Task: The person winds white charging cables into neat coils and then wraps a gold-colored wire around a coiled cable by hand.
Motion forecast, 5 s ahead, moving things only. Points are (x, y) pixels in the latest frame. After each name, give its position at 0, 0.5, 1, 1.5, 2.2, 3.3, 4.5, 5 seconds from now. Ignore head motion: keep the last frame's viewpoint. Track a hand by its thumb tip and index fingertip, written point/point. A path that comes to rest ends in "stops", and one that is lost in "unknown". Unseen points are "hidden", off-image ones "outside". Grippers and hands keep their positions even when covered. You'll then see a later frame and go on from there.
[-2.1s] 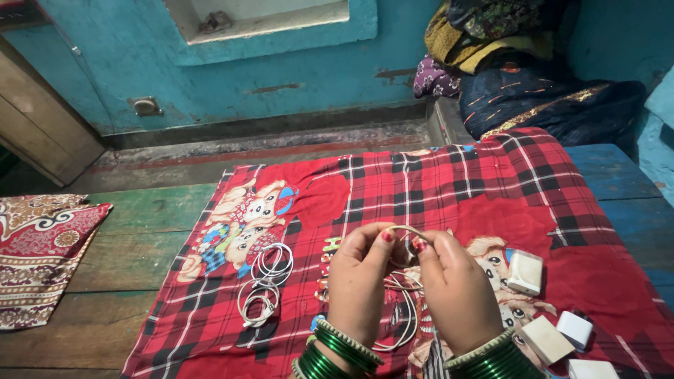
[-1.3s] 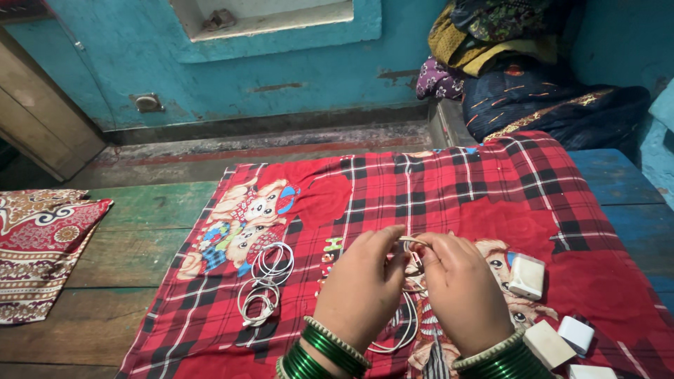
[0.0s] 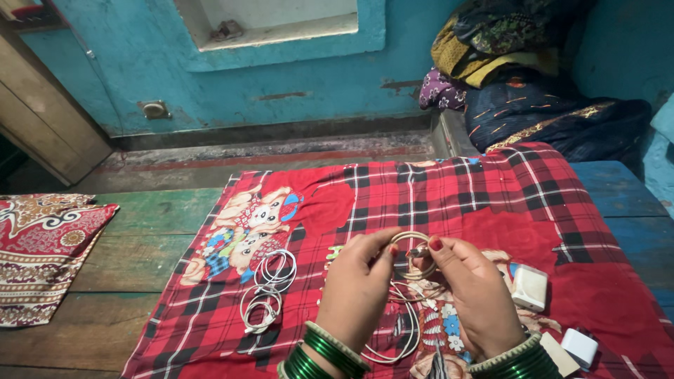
gold charging cable: (412, 255) (416, 260) (416, 265) (407, 247) (406, 273) (404, 254) (401, 251) (395, 240)
left hand: (389, 251)/(393, 232) (426, 283)/(417, 233) (406, 264)/(419, 239) (395, 241)/(400, 224) (393, 274)/(404, 256) (390, 253)/(400, 246) (383, 242)/(400, 235) (370, 238)/(383, 230)
right hand: (440, 244)/(422, 249) (440, 249)/(419, 249) (437, 247)/(409, 250) (422, 251)/(413, 242) (412, 276)/(411, 261) (428, 257)/(422, 242) (426, 251)/(409, 244) (423, 250)/(403, 242)

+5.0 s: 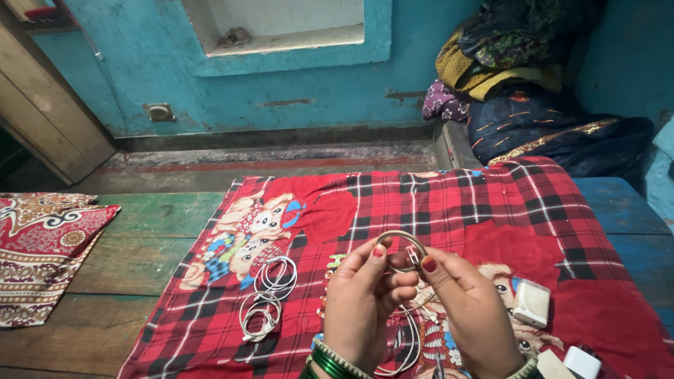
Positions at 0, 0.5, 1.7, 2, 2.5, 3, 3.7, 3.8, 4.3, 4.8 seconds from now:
gold charging cable: (401, 252) (408, 258) (408, 268) (408, 266) (413, 277) (409, 263) (417, 259) (417, 261) (415, 265) (424, 266)
left hand: (376, 249)/(389, 241) (389, 258)/(387, 234) (394, 248)/(401, 248) (391, 250)/(399, 247) (406, 274)/(411, 259) (391, 254)/(398, 251) (400, 261)/(397, 249) (401, 263)/(395, 243) (392, 262)/(397, 236) (397, 268)/(410, 245)
right hand: (430, 263)/(409, 253) (433, 263)/(421, 255) (429, 265)/(413, 255) (424, 268)/(415, 257) (420, 279)/(420, 270) (433, 263)/(425, 253) (433, 262)/(424, 252) (435, 263)/(428, 254) (427, 267)/(416, 264) (436, 264)/(424, 262)

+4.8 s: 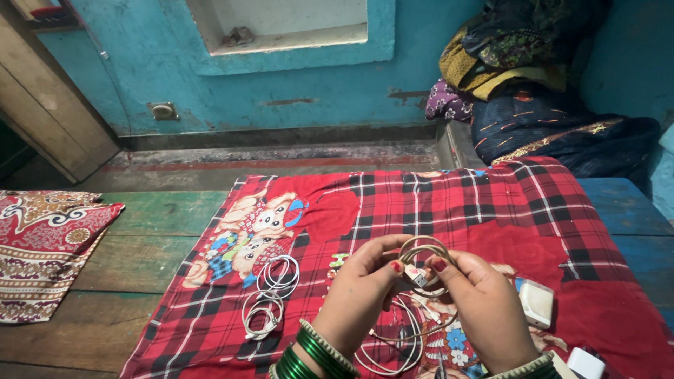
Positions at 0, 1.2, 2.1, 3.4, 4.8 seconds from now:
gold charging cable: (425, 265) (427, 269) (407, 275) (414, 272) (405, 262)
left hand: (398, 267)/(412, 244) (398, 281)/(407, 246) (393, 254)/(402, 245) (402, 264)/(407, 242) (383, 251)/(390, 244)
right hand: (437, 263)/(426, 261) (437, 264)/(422, 254) (429, 267)/(412, 266) (432, 267)/(413, 276) (443, 261)/(419, 253)

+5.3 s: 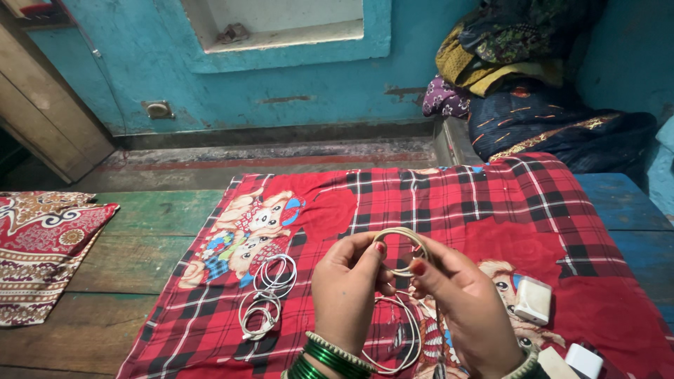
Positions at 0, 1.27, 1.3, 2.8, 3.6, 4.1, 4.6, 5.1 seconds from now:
gold charging cable: (401, 252) (408, 264) (408, 265) (407, 268) (401, 262) (410, 265) stops
left hand: (378, 245)/(385, 236) (395, 259)/(402, 232) (397, 259)/(406, 233) (387, 257)/(397, 247) (382, 251)/(390, 238) (394, 261)/(396, 231) (412, 277)/(418, 244) (404, 272)/(405, 240)
right hand: (423, 265)/(409, 240) (425, 266)/(409, 251) (424, 266)/(409, 251) (430, 265)/(406, 260) (431, 260)/(407, 259) (443, 262)/(420, 257) (436, 271)/(421, 259) (438, 268)/(416, 260)

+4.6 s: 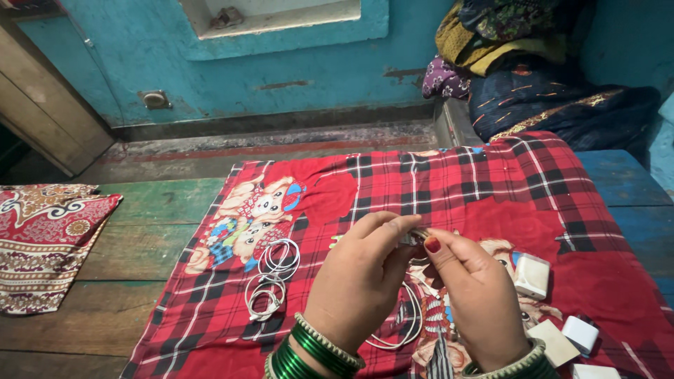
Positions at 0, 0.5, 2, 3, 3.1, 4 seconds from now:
gold charging cable: (417, 244) (413, 244) (455, 231) (419, 256) (418, 258) (405, 265)
left hand: (412, 250)/(417, 218) (404, 246)/(405, 215) (388, 253)/(393, 246) (401, 243)/(416, 201) (403, 250)/(420, 225) (394, 244)/(400, 245)
right hand: (436, 245)/(421, 235) (438, 243)/(416, 237) (478, 235)/(455, 239) (433, 271)/(431, 256) (435, 272)/(428, 252) (418, 255)/(401, 241)

